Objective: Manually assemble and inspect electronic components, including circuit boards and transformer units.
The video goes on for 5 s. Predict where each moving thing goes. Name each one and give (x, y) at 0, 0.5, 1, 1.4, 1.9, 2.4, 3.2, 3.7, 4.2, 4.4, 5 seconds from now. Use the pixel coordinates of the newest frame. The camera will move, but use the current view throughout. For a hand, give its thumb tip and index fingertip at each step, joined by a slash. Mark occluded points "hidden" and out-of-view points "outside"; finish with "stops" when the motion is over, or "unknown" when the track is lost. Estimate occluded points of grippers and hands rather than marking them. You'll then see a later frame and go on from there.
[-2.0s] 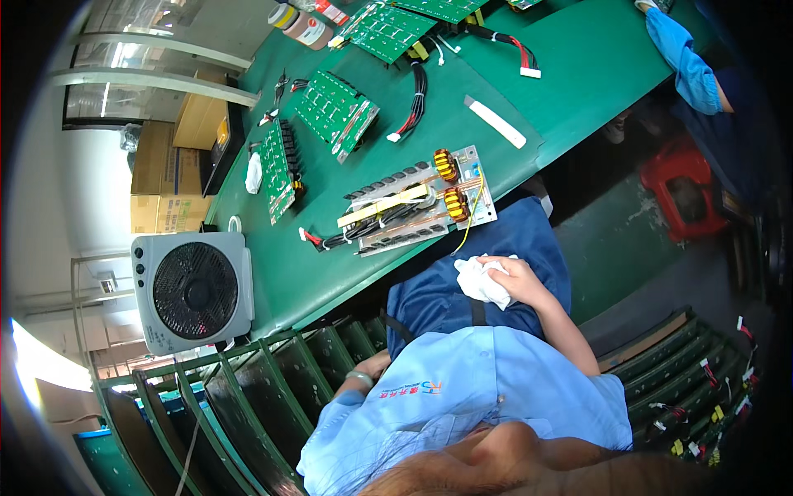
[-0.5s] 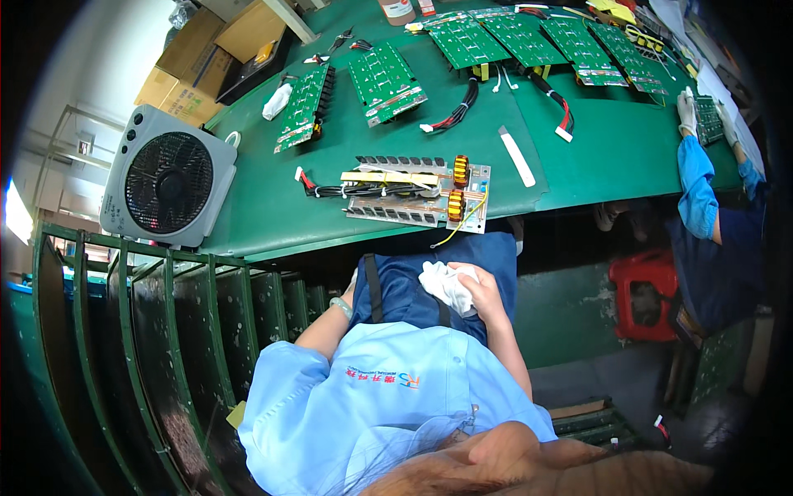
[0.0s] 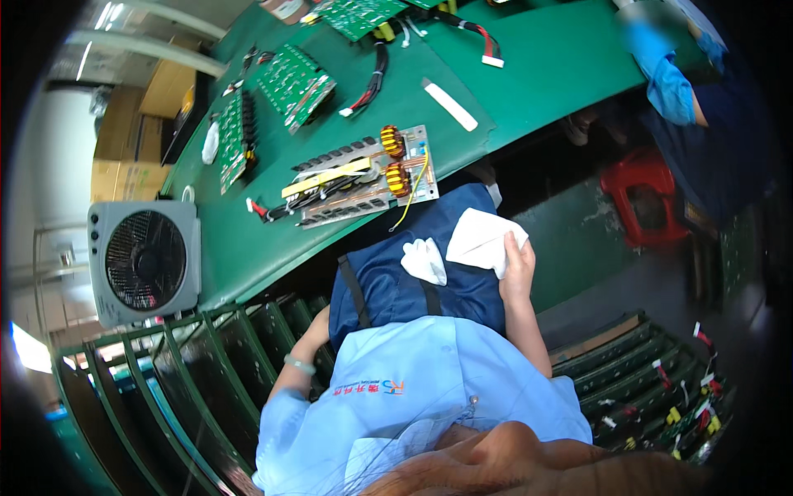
white cotton glove: (483, 241) (546, 267) (510, 258) (508, 253) (512, 271) (505, 267) (526, 261) (516, 258) (517, 261) (535, 272) (532, 274)
left hand: (345, 318)/(349, 305) (494, 317)/(502, 312) (518, 304)/(516, 273) (512, 273)/(513, 265) (509, 259)/(509, 261) (516, 260)/(503, 266) (504, 270)/(493, 265) (496, 278)/(484, 274) (496, 283)/(482, 278) (505, 299)/(493, 295) (501, 324)/(493, 320)
right hand: (507, 234)/(499, 224) (560, 279)/(557, 265) (531, 276)/(523, 266) (520, 263)/(521, 257) (527, 266)/(526, 260) (499, 288)/(507, 275) (515, 270)/(505, 260) (509, 256)/(519, 239) (516, 237)/(530, 223) (537, 253)/(549, 234) (527, 246)/(554, 228)

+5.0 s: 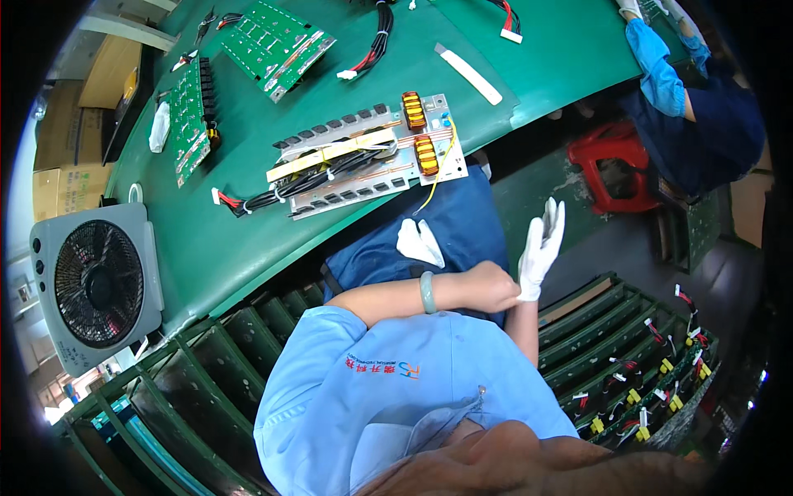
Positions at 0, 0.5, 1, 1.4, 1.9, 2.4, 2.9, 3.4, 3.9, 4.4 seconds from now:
white cotton glove: (419, 243) (414, 243) (406, 246) (465, 223) (514, 231) (506, 232) (488, 243) (495, 233) (504, 235) (506, 232)
left hand: (515, 300)/(504, 297) (349, 214)/(342, 204) (343, 205)/(334, 197) (312, 201)/(304, 194) (353, 242)/(354, 238) (502, 255)/(502, 225) (487, 234)/(491, 228) (474, 268)/(493, 242) (460, 244)/(467, 225) (501, 245)/(495, 244)
right hand: (534, 222)/(557, 203) (438, 242)/(429, 223) (428, 247)/(404, 234) (496, 224)/(496, 205) (541, 228)/(546, 208) (529, 252)/(537, 232) (536, 243)/(539, 226) (516, 235)/(500, 220) (535, 229)/(518, 214) (553, 246)/(558, 234)

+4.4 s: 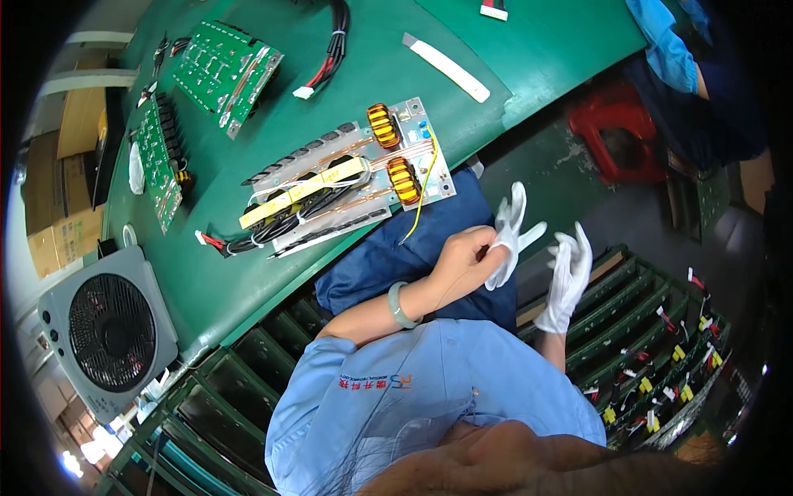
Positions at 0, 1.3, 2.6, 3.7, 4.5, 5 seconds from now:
white utility knife: (446, 68) (446, 68) (446, 68) (446, 68) (456, 53) (507, 140)
white cotton glove: (508, 236) (546, 199) (588, 220) hidden hidden hidden
left hand: (503, 252)/(497, 252) (548, 253)/(560, 224) (631, 205)/(636, 182) (461, 278)/(471, 271) (310, 212)/(287, 167) (308, 226)/(318, 175)
right hand: (560, 246)/(566, 230) (535, 256)/(543, 250) (539, 281)/(548, 285) (572, 235)/(557, 222) (470, 56)/(463, 43) (501, 150)/(489, 112)

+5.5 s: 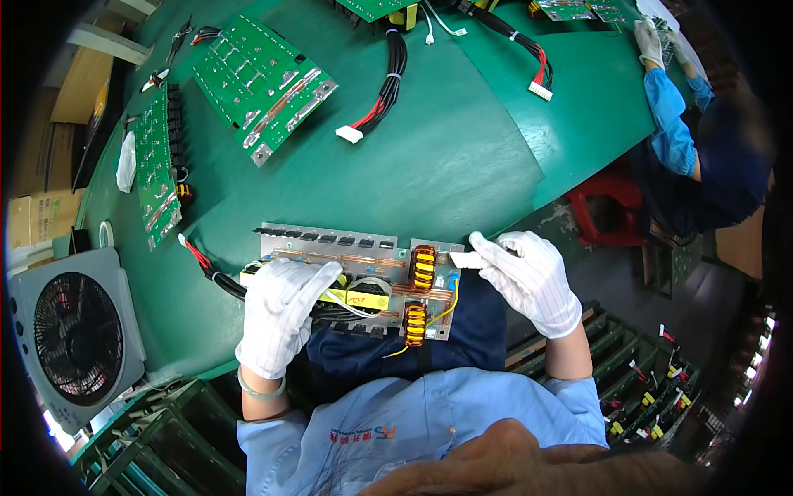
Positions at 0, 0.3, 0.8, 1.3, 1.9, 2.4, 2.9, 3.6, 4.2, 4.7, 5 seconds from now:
circuit board with yellow transformers and coils: (357, 285) (357, 286) (358, 281) (365, 281) (364, 273) (365, 274) (367, 271) (364, 267) (371, 262) (359, 260) (356, 272)
white utility knife: (477, 260) (473, 268) (468, 274) (484, 307) (452, 344) (451, 348) (432, 346) (429, 343) (441, 336) (439, 337) (425, 339)
left hand: (304, 303)/(338, 266) (298, 307)/(335, 269) (299, 303)/(336, 266) (308, 303)/(333, 271) (303, 305)/(305, 276) (276, 310)/(271, 276) (249, 322)/(226, 303) (341, 340)/(327, 317) (352, 344)/(335, 316) (286, 331)/(261, 320) (299, 310)/(287, 259)
right hand: (486, 268)/(481, 236) (475, 280)/(471, 250) (467, 287)/(469, 247) (465, 299)/(470, 268) (455, 316)/(441, 293) (439, 328)/(441, 292) (418, 340)/(423, 290) (410, 335)/(419, 290) (426, 326)/(431, 281) (423, 323)/(432, 278) (413, 331)/(419, 281)

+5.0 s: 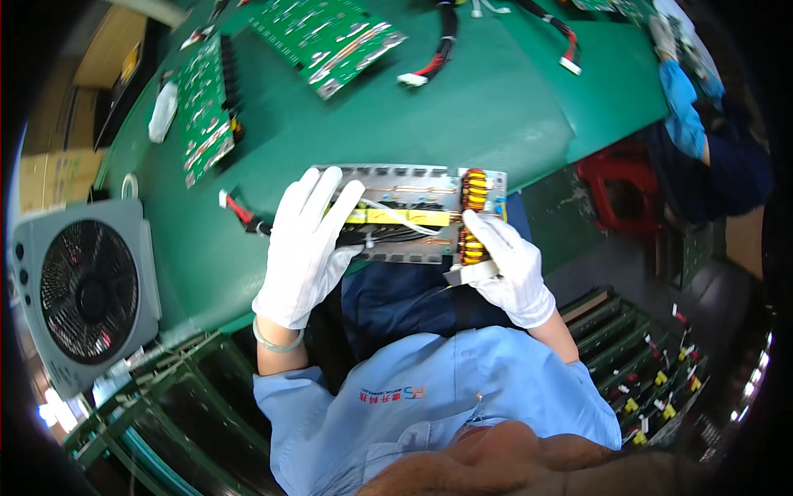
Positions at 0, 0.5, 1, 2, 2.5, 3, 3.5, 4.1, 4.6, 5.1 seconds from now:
circuit board with yellow transformers and coils: (403, 215) (395, 215) (394, 201) (563, 131) (559, 126) (562, 128) (570, 146) (572, 143) (567, 141) (596, 161)
white utility knife: (475, 273) (537, 277) (532, 273) (599, 182) (576, 144) (570, 143) (587, 164) (579, 167) (575, 170) (615, 190)
left hand: (349, 242)/(351, 181) (346, 247)/(381, 187) (342, 232)/(369, 183) (555, 126)/(528, 79) (258, 229)/(250, 211) (277, 229)/(270, 214) (272, 227)/(266, 216) (251, 214)/(251, 214) (258, 221)/(255, 211) (274, 226)/(270, 217)
right hand: (461, 268)/(471, 216) (525, 257)/(534, 234) (522, 254)/(530, 236) (584, 192)/(608, 153) (566, 150)/(587, 102) (570, 153)/(583, 102) (581, 185)/(591, 124) (572, 189)/(579, 133) (573, 178)/(584, 135) (610, 185)/(628, 147)

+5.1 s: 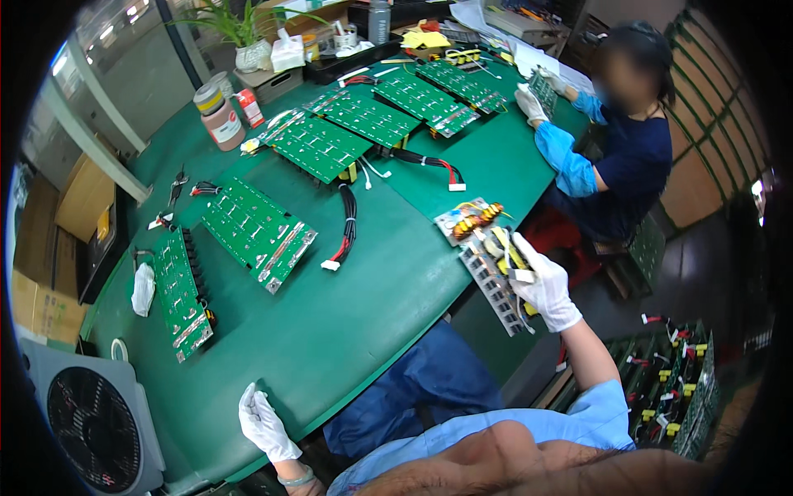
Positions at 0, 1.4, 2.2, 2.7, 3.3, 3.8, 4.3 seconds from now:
circuit board with yellow transformers and coils: (493, 263) (517, 191) (517, 191) (517, 191) hidden hidden hidden
green circuit board with cable: (256, 232) (256, 230) (276, 276) (333, 325) (330, 325) (329, 332) (327, 331)
white utility knife: (520, 275) (411, 275) (406, 269) (434, 296) (452, 317) (461, 322) (451, 339)
left hand: (255, 395)/(250, 388) (259, 283)/(267, 268) (294, 335)/(279, 306) (362, 395)/(359, 364) (188, 354)/(227, 321) (218, 393)/(290, 346) (204, 388)/(262, 347)
right hand: (516, 273)/(515, 236) (412, 270)/(406, 255) (409, 267)/(398, 266) (431, 288)/(424, 275) (434, 322)/(419, 313) (443, 326)/(425, 318) (433, 343)/(416, 340)

